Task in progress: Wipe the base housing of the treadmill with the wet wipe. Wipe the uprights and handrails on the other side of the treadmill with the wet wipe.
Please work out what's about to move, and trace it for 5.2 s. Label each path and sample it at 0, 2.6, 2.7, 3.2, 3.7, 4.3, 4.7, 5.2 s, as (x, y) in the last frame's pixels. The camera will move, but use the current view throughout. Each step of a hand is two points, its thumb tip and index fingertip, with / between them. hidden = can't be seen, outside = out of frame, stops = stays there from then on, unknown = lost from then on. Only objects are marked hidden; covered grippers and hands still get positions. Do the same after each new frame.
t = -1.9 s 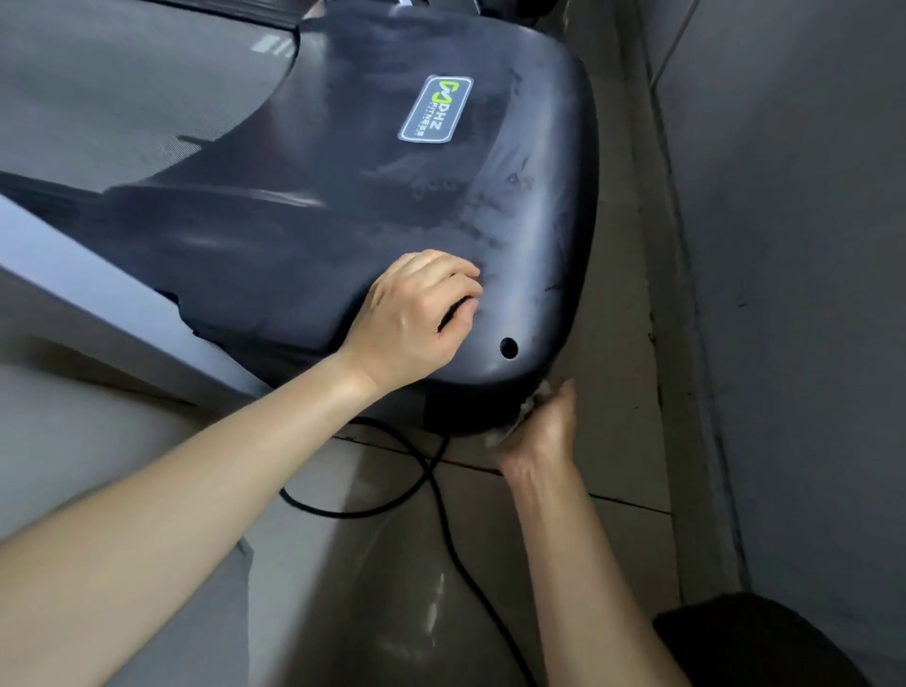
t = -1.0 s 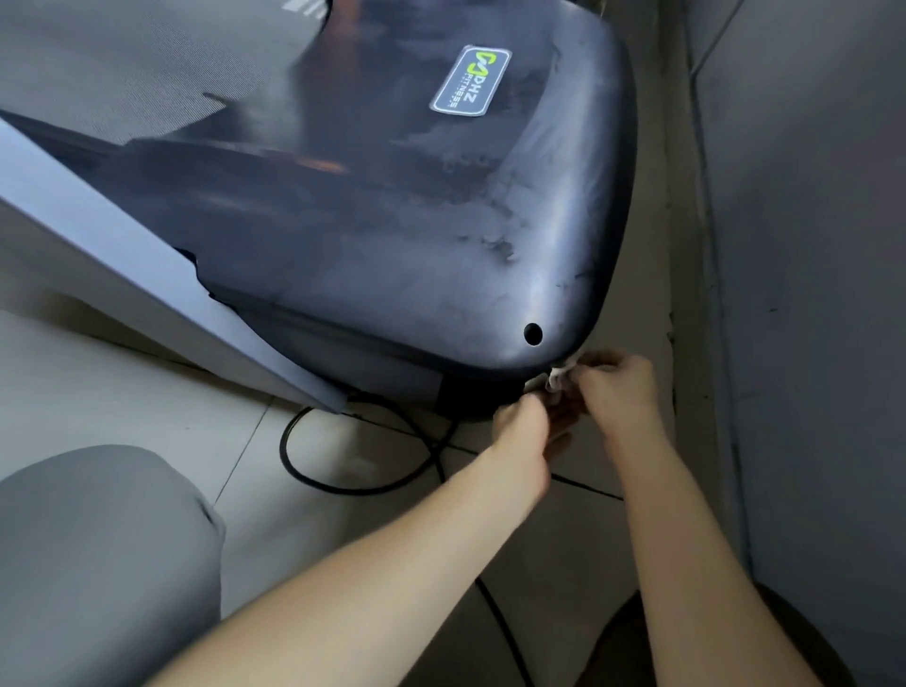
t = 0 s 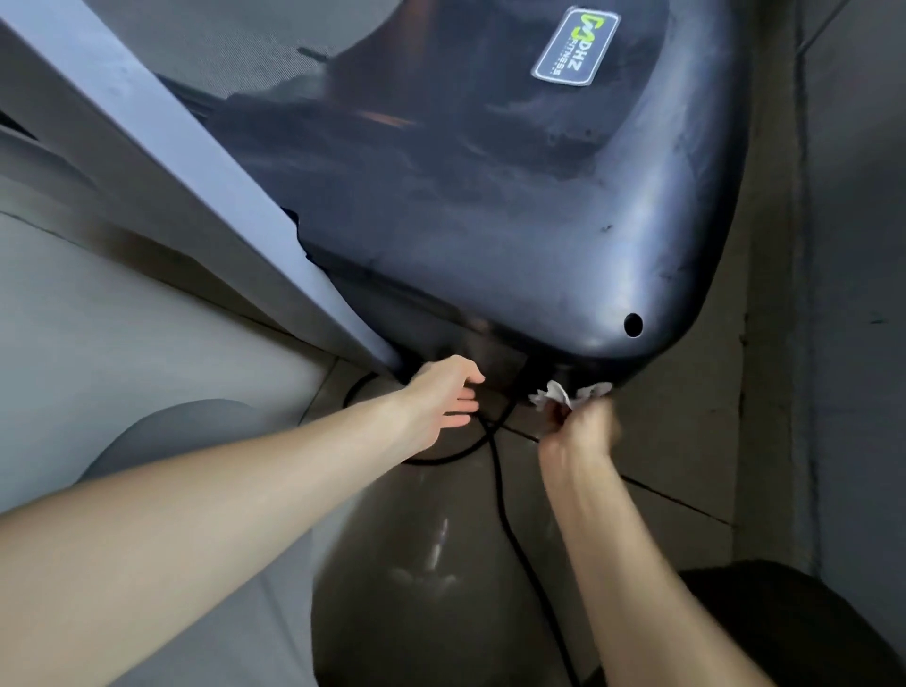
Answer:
crumpled white wet wipe: (566, 397) (490, 387) (470, 369) (412, 338) (414, 367) (367, 336) (295, 272) (259, 226)
left hand: (478, 379)/(480, 383) (466, 369)/(474, 368) (461, 361)/(462, 356) (395, 340)/(399, 332) (382, 366)/(402, 372) (309, 307)/(317, 314) (290, 268)/(287, 293) (236, 230)/(283, 263)
right hand: (576, 401)/(581, 387) (550, 314)/(547, 312) (550, 312)/(547, 310) (548, 310)/(545, 308) (433, 395)/(421, 394) (360, 356)/(358, 359) (304, 300)/(296, 292) (268, 248)/(268, 250)

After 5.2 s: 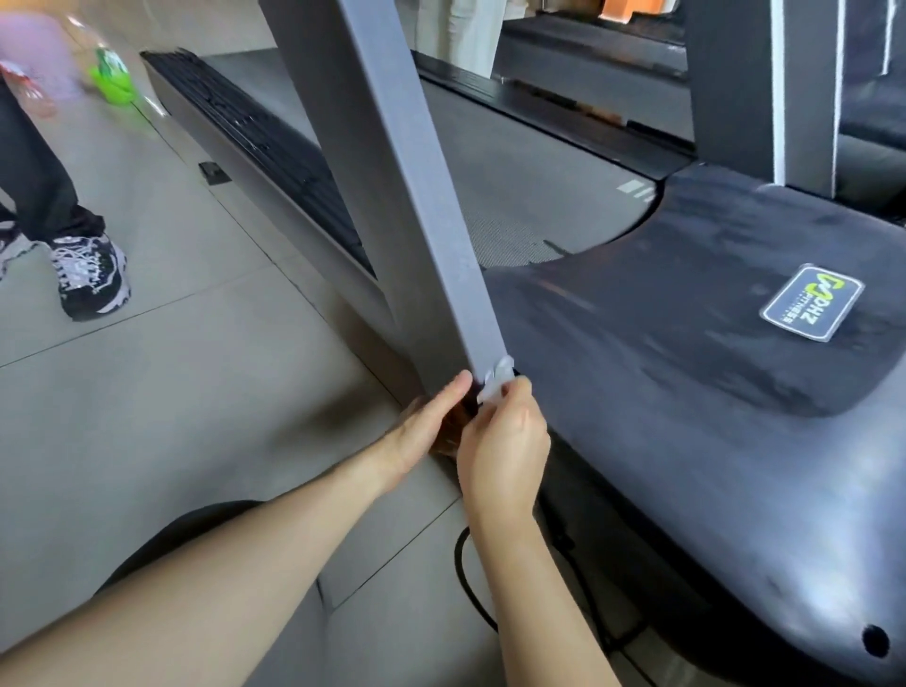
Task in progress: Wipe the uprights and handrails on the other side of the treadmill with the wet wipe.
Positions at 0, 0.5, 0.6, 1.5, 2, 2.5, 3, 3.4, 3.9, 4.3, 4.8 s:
crumpled white wet wipe: (495, 380) (479, 287) (479, 259) (399, 97) outside outside outside outside outside outside outside
left hand: (475, 375)/(491, 406) (458, 379)/(471, 419) (459, 365)/(466, 409) outside outside outside outside outside outside outside outside
right hand: (493, 398)/(495, 401) (491, 306)/(485, 305) (486, 273)/(480, 281) (424, 72)/(413, 81) outside/(374, 4) outside outside outside outside outside outside

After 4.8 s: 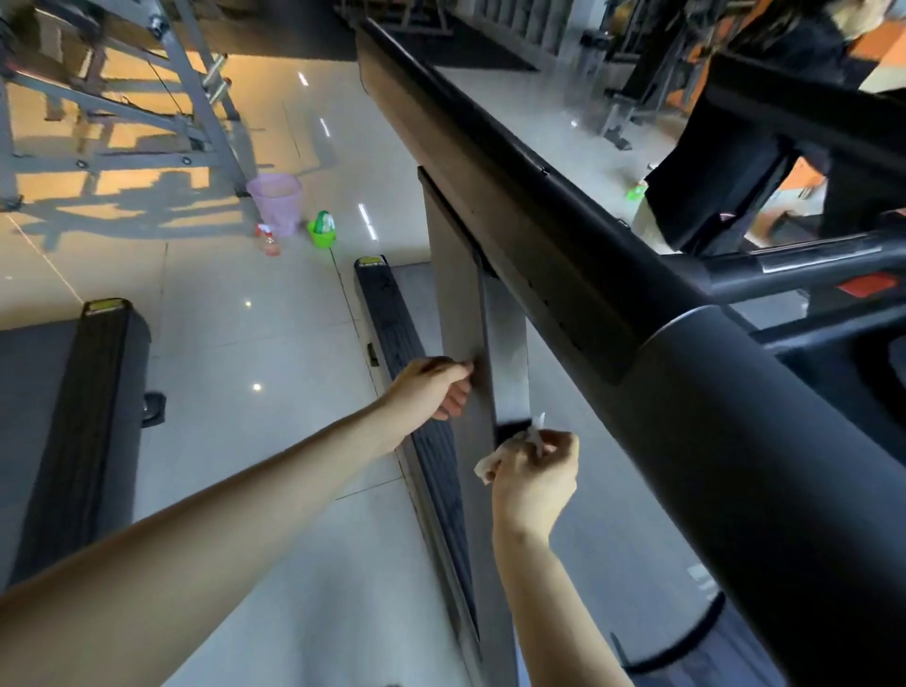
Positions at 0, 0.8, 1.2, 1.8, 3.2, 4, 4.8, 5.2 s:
crumpled white wet wipe: (510, 449) (529, 346) (527, 342) (486, 319) outside (869, 627) (707, 558) (615, 389)
left hand: (469, 367)/(470, 393) (459, 264)/(424, 278) (460, 248)/(433, 255) (467, 198)/(476, 190) (569, 294)/(634, 239) (586, 307)/(616, 235) (586, 309)/(625, 241) (590, 309)/(626, 239)
right hand: (519, 442)/(518, 444) (522, 366)/(500, 362) (509, 370)/(491, 358) (481, 327)/(502, 306) outside (826, 670)/(799, 605) (689, 569)/(685, 546) (604, 413)/(596, 388)

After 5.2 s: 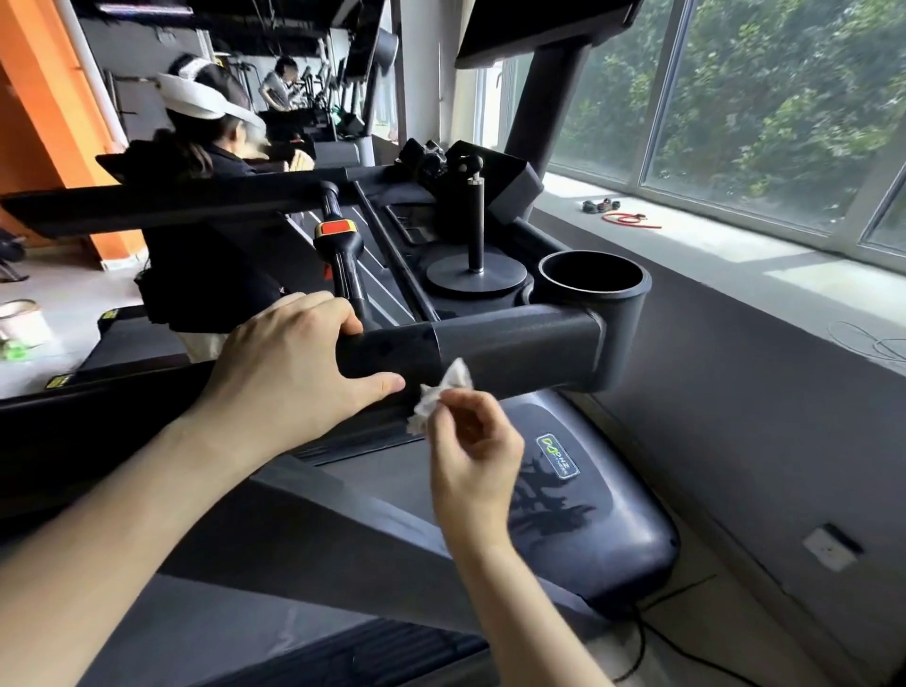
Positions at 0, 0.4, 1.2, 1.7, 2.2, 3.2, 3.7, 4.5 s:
crumpled white wet wipe: (440, 395) (455, 330) (387, 335) (246, 376) (273, 391) (282, 433) (377, 425) (451, 429)
left hand: (405, 380)/(355, 342) (402, 383)/(353, 347) (259, 429)/(230, 349) (205, 440)/(204, 380) (205, 433)/(204, 365) (219, 448)/(201, 367) (222, 455)/(207, 367) (222, 443)/(208, 346)
right hand: (448, 409)/(439, 404) (457, 346)/(448, 346) (396, 348)/(391, 354) (268, 399)/(257, 380) (295, 439)/(281, 379) (290, 436)/(283, 431) (386, 418)/(376, 425) (439, 430)/(445, 425)

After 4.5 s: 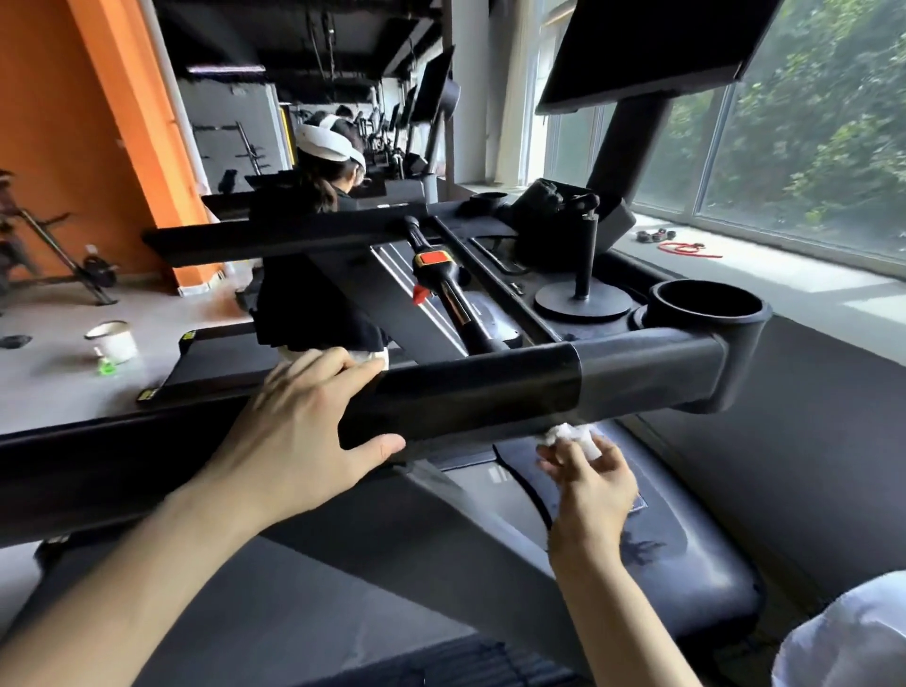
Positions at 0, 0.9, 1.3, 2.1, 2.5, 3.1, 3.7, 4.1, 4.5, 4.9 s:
crumpled white wet wipe: (572, 439) (317, 458) (304, 429) (431, 355) (299, 376) (326, 449) (249, 495) (342, 477) (351, 479) (258, 500)
left hand: (405, 437)/(383, 355) (210, 483)/(208, 399) (207, 475)/(207, 401) (211, 477)/(204, 408) (153, 487)/(147, 410) (115, 486)/(98, 425) (105, 484)/(86, 433) (106, 485)/(90, 425) stops
right hand: (560, 440)/(565, 435) (329, 453)/(319, 459) (310, 426)/(306, 435) (438, 355)/(444, 372) (295, 369)/(321, 391) (336, 463)/(324, 467) (260, 507)/(247, 511) (345, 481)/(332, 497) (351, 473)/(341, 484) (267, 494)/(262, 499)

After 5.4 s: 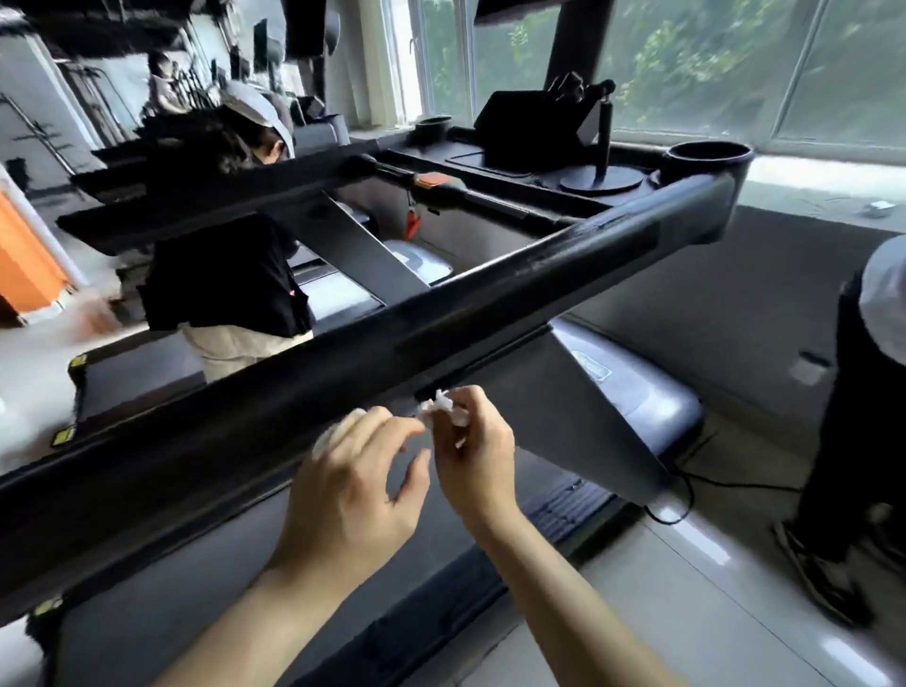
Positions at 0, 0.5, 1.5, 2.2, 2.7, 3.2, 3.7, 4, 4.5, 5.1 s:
crumpled white wet wipe: (443, 409) (510, 379) (554, 314) (403, 303) (27, 480) outside (262, 401) outside (139, 511) (360, 438)
left hand: (417, 447)/(414, 437) (453, 419)/(447, 431) (448, 421)/(447, 426) (39, 509)/outside outside outside outside outside outside outside
right hand: (441, 406)/(443, 413) (511, 386)/(514, 385) (550, 318)/(552, 314) (428, 307)/(413, 309) (74, 472)/(91, 486) outside (289, 419)/(253, 375) outside (152, 515)/(116, 531) (351, 449)/(339, 452)

